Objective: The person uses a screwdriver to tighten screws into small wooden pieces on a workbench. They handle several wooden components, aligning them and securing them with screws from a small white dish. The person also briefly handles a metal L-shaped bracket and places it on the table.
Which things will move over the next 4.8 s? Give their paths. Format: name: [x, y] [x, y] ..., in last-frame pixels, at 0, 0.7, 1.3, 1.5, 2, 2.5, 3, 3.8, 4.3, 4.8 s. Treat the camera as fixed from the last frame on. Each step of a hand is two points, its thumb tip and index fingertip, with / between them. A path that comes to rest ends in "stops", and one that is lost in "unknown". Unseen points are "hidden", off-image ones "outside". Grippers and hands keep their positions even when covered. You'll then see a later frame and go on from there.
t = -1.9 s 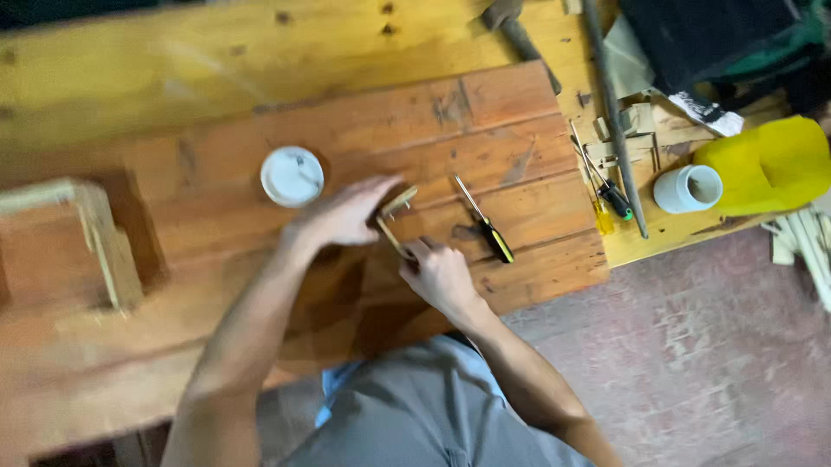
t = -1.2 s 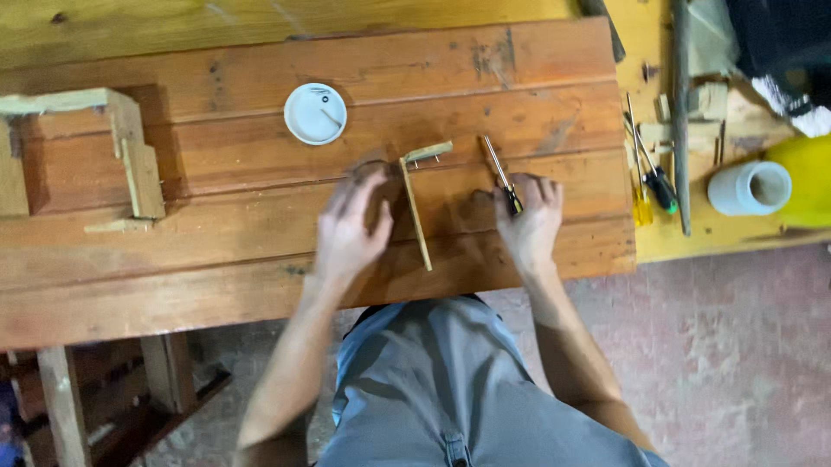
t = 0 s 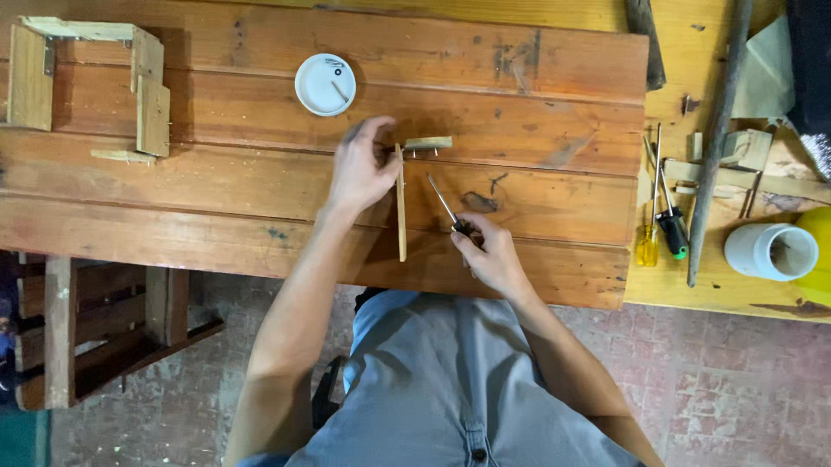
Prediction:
black and yellow screwdriver: [456, 222] [451, 208] [452, 204] [450, 202] [448, 197] [453, 191] [450, 192] [452, 191] [455, 188] [456, 185]
small square wooden block: [428, 143] [435, 140] [435, 139] [434, 138] [431, 133] [425, 126] stops
long wooden slat with metal bracket: [401, 204] [401, 207] [401, 207] [401, 208] [409, 206] [414, 201] stops
small metal screw: [436, 152] [436, 150] [436, 148] [436, 148] [435, 142] [432, 135] stops
left hand: [393, 157]/[395, 120] [424, 147]/[432, 131] [422, 143]/[424, 141] [421, 142]/[421, 142] [422, 139]/[429, 131] [417, 134]/[423, 121] stops
right hand: [458, 235]/[454, 219] [449, 222]/[449, 209] [452, 213]/[451, 203] [451, 211]/[449, 200] [444, 208]/[450, 193] [451, 201]/[461, 189] [457, 203]/[447, 208] [459, 189]/[448, 200] [461, 185]/[449, 202] [465, 184]/[451, 199]

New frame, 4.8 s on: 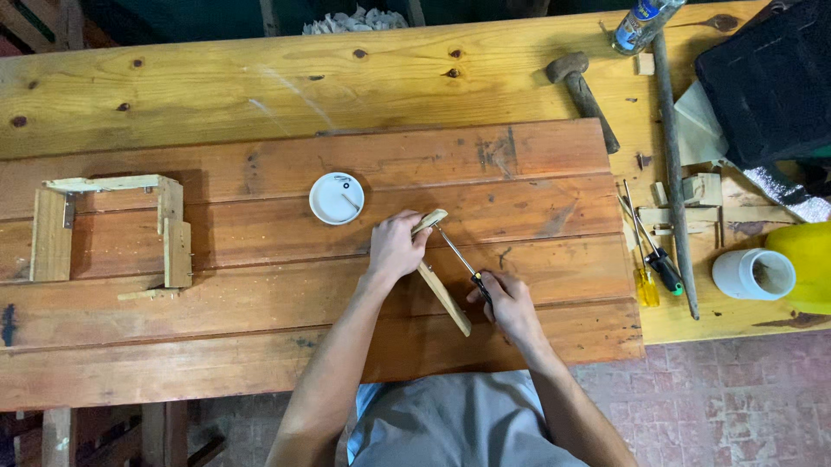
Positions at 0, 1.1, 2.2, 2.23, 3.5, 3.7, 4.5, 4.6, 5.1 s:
black and yellow screwdriver: [474, 275] [490, 271] [506, 257] stops
small metal screw: [439, 227] [438, 227] [439, 232] [439, 232] [356, 212] [334, 199] hidden hidden hidden
left hand: [427, 232]/[427, 224] [427, 232]/[429, 218] [428, 232]/[428, 219] [427, 232]/[428, 218] [359, 237]/[362, 244] [356, 232]/[356, 245] [349, 225]/[354, 236] [359, 229]/[365, 221] [501, 278]/[507, 256]
right hand: [482, 273]/[471, 288] [486, 279]/[490, 268] [442, 240]/[443, 235] [443, 241]/[444, 236] [364, 210]/[358, 207] [343, 200]/[336, 200] [389, 196]/[384, 181] [439, 211]/[436, 196] [508, 284]/[522, 258]

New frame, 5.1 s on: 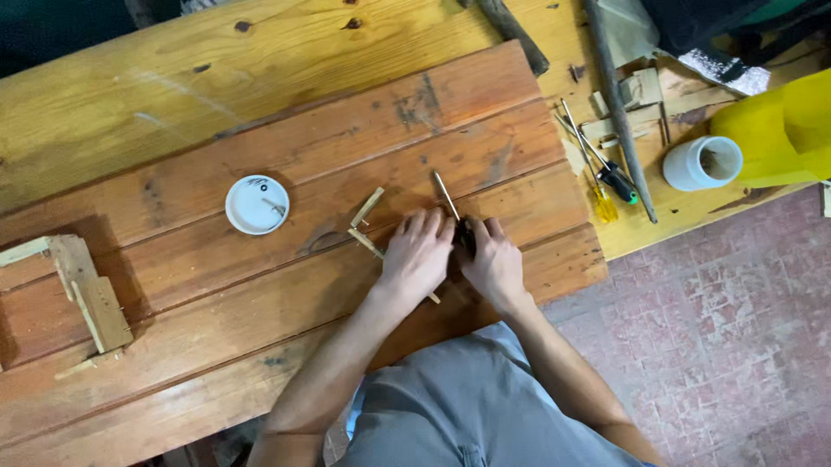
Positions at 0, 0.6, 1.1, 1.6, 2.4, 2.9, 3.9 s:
black and yellow screwdriver: [458, 221] [457, 229] [422, 262] [415, 262] [414, 263] [412, 264] [417, 260]
long wooden slat with metal bracket: [384, 258] [384, 258] [397, 271] stops
left hand: [450, 247]/[451, 222] [431, 229]/[418, 205] [362, 225]/[349, 214] [351, 231]/[350, 217] [353, 229]/[351, 224] [349, 229]/[347, 237] [355, 228]/[350, 226]
right hand: [460, 250]/[467, 219] [459, 244]/[458, 223] [425, 274]/[421, 256] [420, 274]/[417, 257] [418, 270]/[414, 258] [414, 266]/[412, 276] [420, 267]/[424, 260]

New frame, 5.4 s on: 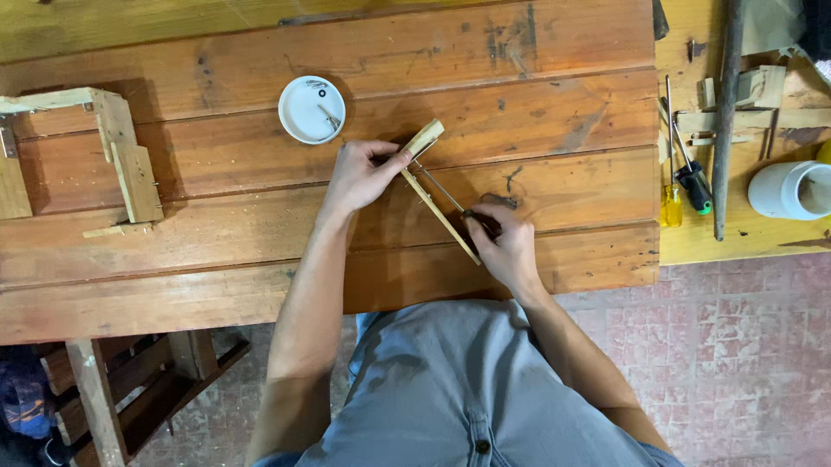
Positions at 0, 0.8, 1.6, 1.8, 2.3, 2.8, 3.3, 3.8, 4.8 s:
black and yellow screwdriver: [465, 213] [464, 213] [513, 176] [528, 192] stops
small square wooden block: [423, 137] [424, 140] [420, 139] [416, 142] [414, 140] [416, 140] [416, 143] [404, 136] [360, 125]
small metal screw: [417, 162] [419, 166] [417, 166] [416, 167] hidden hidden hidden [438, 162] [309, 122]
left hand: [412, 158]/[403, 153] [409, 152]/[405, 152] [410, 154]/[402, 152] [407, 154]/[403, 152] [407, 156]/[400, 153] [406, 156]/[401, 152] [405, 153]/[403, 148] [388, 145]/[388, 127] [343, 172]/[338, 165]
right hand: [469, 218]/[472, 208] [467, 220]/[472, 210] [484, 189]/[486, 182] [430, 174]/[429, 167] [419, 174]/[424, 164] [422, 174]/[428, 165] [429, 178]/[436, 169] [447, 168]/[444, 161] [319, 126]/[315, 121]

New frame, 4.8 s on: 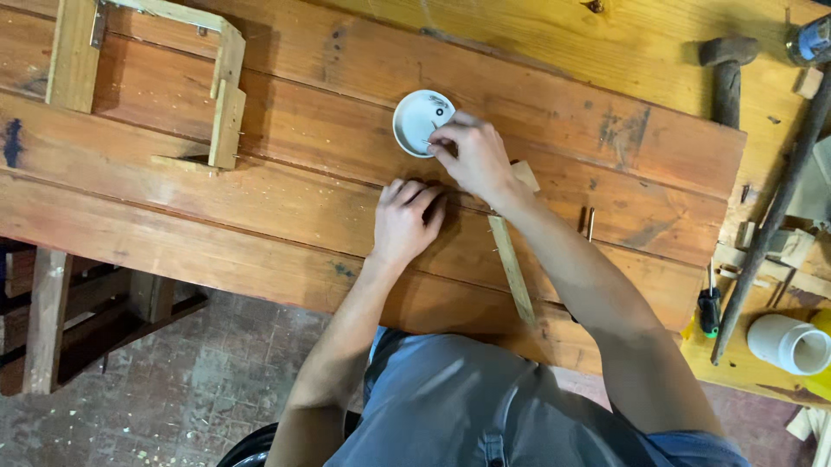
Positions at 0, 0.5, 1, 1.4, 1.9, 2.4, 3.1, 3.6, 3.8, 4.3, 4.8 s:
black and yellow screwdriver: [588, 237] [588, 237] [588, 237] [588, 237] [588, 237] [588, 237] [588, 237] [588, 237] [588, 237] [593, 270] [556, 276]
small square wooden block: [522, 176] [522, 176] [566, 170] [672, 204] [720, 210] [695, 197] stops
long wooden slat with metal bracket: [513, 270] [513, 270] [513, 270] [513, 270] [513, 270] [513, 270] [513, 271] [509, 238] [520, 214] [507, 198] [491, 185]
left hand: [442, 199]/[441, 191] [447, 198]/[450, 194] [534, 187]/[525, 157] [641, 211]/[649, 181] [687, 193]/[701, 210] [699, 192]/[720, 194] [502, 251]/[501, 232] [538, 284]/[541, 227] [522, 246]/[552, 207] [513, 220]/[533, 197] [528, 198]/[525, 186]
right hand: [435, 148]/[433, 142] [513, 154]/[513, 143] [562, 183]/[568, 169] [647, 230]/[687, 209] [690, 246]/[706, 239] [693, 244]/[706, 236] [538, 260]/[541, 243] [525, 252]/[530, 227] [528, 246]/[535, 218] [576, 293]/[607, 279] [568, 294]/[565, 279]

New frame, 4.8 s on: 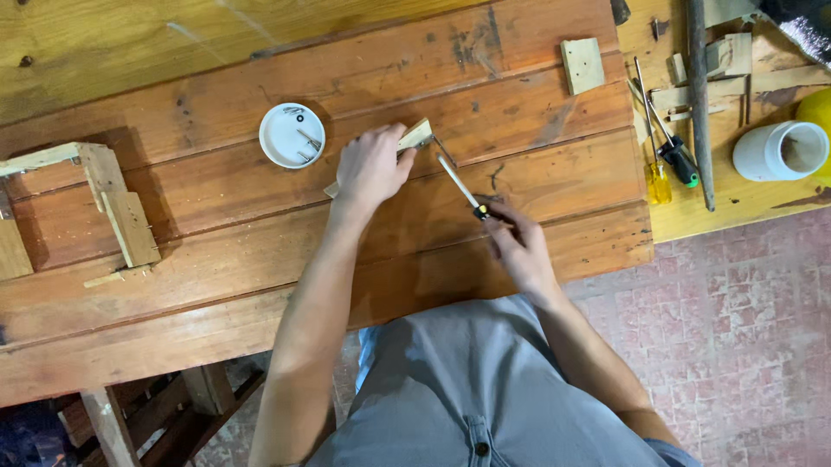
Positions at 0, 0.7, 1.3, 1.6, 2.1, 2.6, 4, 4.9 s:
black and yellow screwdriver: [479, 209] [459, 198] stops
right hand: [489, 220]/[486, 208] [460, 210]/[453, 214] [468, 205]/[461, 201] [461, 203]/[455, 206] [469, 202]/[470, 206] [471, 199]/[460, 206] [477, 205]/[469, 189] [465, 210]/[467, 192]

